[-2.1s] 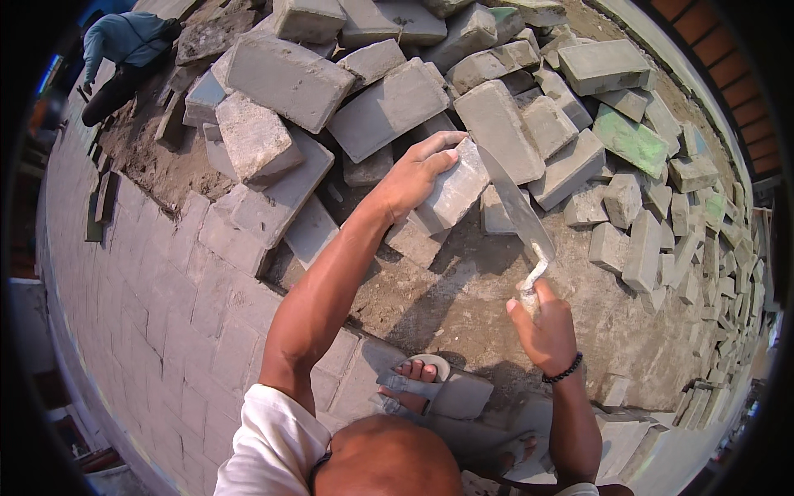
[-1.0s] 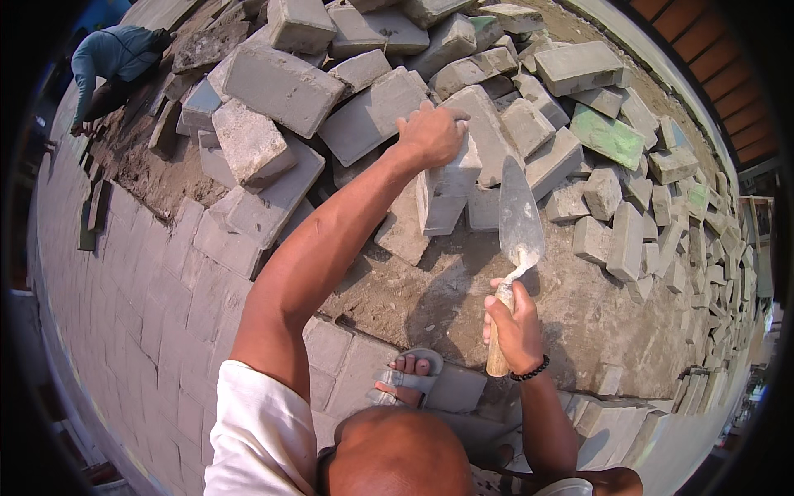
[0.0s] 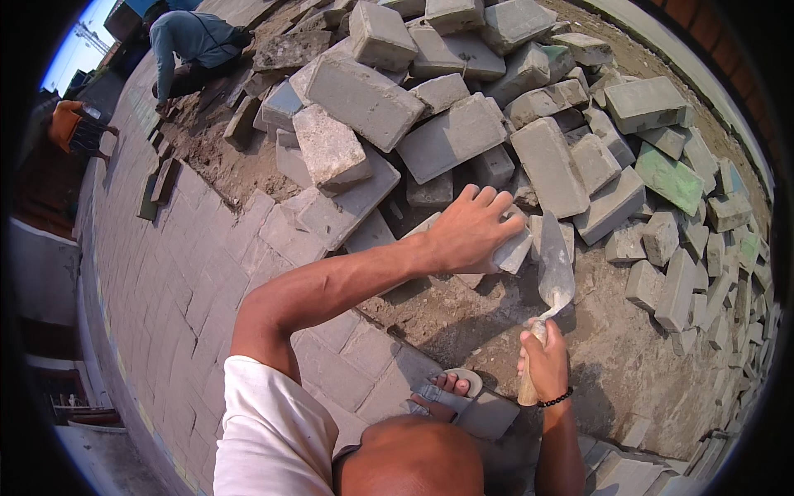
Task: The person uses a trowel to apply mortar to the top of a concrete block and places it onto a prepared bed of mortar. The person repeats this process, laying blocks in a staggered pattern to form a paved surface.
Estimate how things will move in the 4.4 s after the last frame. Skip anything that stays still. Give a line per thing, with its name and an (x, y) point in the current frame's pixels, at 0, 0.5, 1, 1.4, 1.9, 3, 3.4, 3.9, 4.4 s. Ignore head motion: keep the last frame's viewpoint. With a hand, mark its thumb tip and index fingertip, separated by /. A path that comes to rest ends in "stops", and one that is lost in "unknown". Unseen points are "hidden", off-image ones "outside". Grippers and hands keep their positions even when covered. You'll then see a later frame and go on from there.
steel trowel with wooden handle: (552, 288) (520, 280) (506, 275) (535, 263) (534, 270) (551, 257) (497, 244) (513, 261) (524, 280)
grey paving block with whitish side: (506, 242) (477, 233) (482, 228) (462, 241) (471, 245) (460, 198) (458, 205) (467, 203) (497, 209)
left hand: (489, 261)/(507, 228) (467, 267)/(456, 219) (464, 265)/(449, 215) (469, 271)/(440, 228) (482, 272)/(481, 227) (441, 139)/(434, 157) (422, 155)/(416, 169) (450, 162)/(446, 165) (496, 178)/(496, 158)
right hand: (521, 334)/(524, 324) (484, 344)/(496, 324) (495, 322)/(507, 302) (523, 305)/(531, 294) (523, 309)/(532, 296) (510, 314)/(517, 301) (472, 287)/(484, 282) (492, 294)/(499, 291) (506, 319)/(510, 316)

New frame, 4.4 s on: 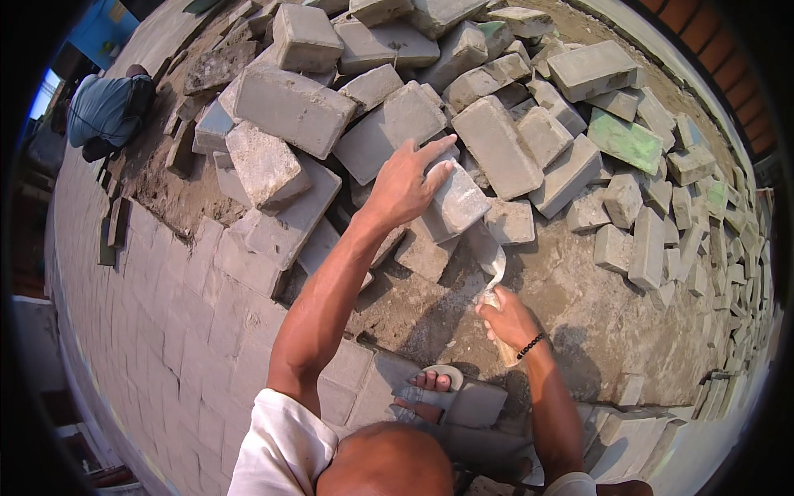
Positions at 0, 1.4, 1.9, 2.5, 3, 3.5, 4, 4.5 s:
steel trowel with wooden handle: (491, 264) (523, 262) (476, 291) (506, 275) (431, 299) (454, 280) (460, 285) (408, 352)
grey paving block with whitish side: (452, 198) (418, 217) (383, 283) (372, 298) (371, 296) (382, 287) (375, 286) (366, 285)
left hand: (446, 167)/(443, 146) (398, 236)/(401, 169) (361, 329)/(333, 282) (356, 343)/(333, 311) (362, 338)/(343, 300) (383, 323)/(358, 277) (382, 317)/(355, 280) (342, 296)/(366, 287)
right hand: (479, 306)/(482, 302) (497, 312)/(499, 305) (469, 345)/(480, 330) (499, 326)/(507, 312) (459, 349)/(465, 339) (466, 333)/(470, 323) (473, 332)/(479, 321) (459, 372)/(466, 358)

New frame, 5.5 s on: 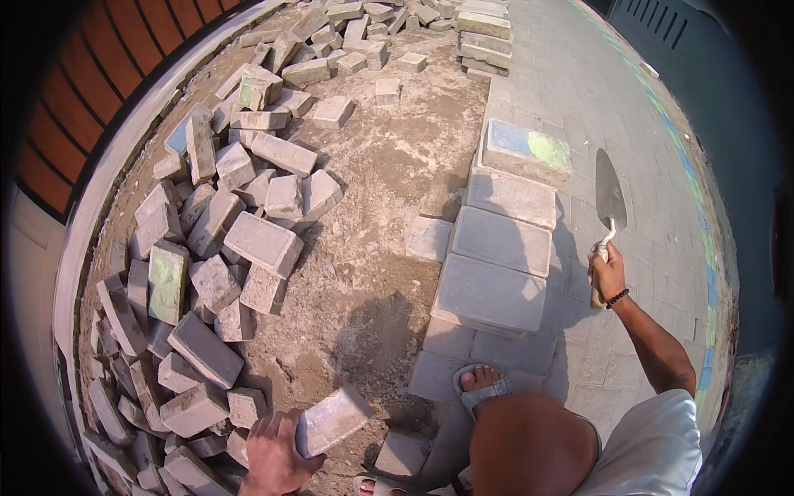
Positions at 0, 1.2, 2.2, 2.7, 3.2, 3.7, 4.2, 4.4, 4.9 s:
steel trowel with wooden handle: (609, 211) (603, 182) (626, 197) (503, 209) (267, 286) (224, 329) (240, 308) (236, 317) (211, 414)
grey paving block with whitish side: (333, 420) (511, 194) (511, 194) hidden hidden hidden hidden hidden hidden
grey rectangular paving block: outside outside outside outside outside outside outside outside (228, 492)
left hand: (323, 456)/(299, 412) (481, 229)/(449, 185) (346, 305)/(334, 255) outside outside outside outside outside outside
right hand: (590, 254)/(593, 254) (587, 210)/(578, 199) (606, 210)/(598, 199) (506, 236)/(496, 227) (330, 340)/(321, 316) (287, 369)/(259, 333) (299, 350)/(285, 311) (295, 359)/(281, 325) (263, 437)/(250, 411)

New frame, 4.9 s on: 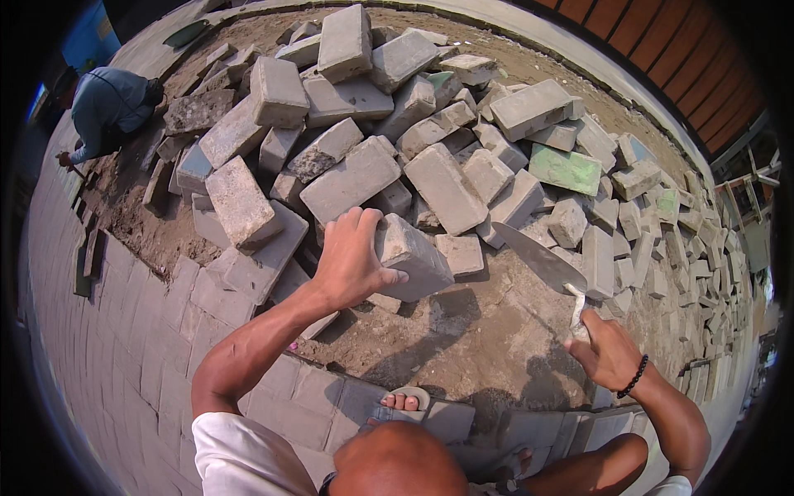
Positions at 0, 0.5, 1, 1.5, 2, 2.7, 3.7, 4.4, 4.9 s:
steel trowel with wooden handle: (556, 273) (404, 324) (412, 322) (417, 317) (412, 318) (432, 289) (457, 272) (425, 263) (408, 284)
grey rectangular paving block: (411, 257) (379, 286) (381, 287) (383, 287) (383, 285) (382, 287) (382, 277) (356, 256) (355, 257)
left hand: (396, 276)/(378, 221) (378, 316)/(344, 284) (385, 317)/(348, 284) (389, 317)/(350, 279) (389, 316)/(351, 278) (388, 312)/(349, 276) (384, 305)/(346, 262) (345, 240)/(307, 227) (344, 244)/(306, 231)
right hand: (572, 346)/(581, 326) (434, 373)/(446, 356) (432, 372)/(447, 359) (438, 381)/(449, 363) (439, 379)/(451, 362) (450, 344)/(459, 330) (452, 335)/(461, 322) (422, 324)/(434, 314) (428, 336)/(437, 323)

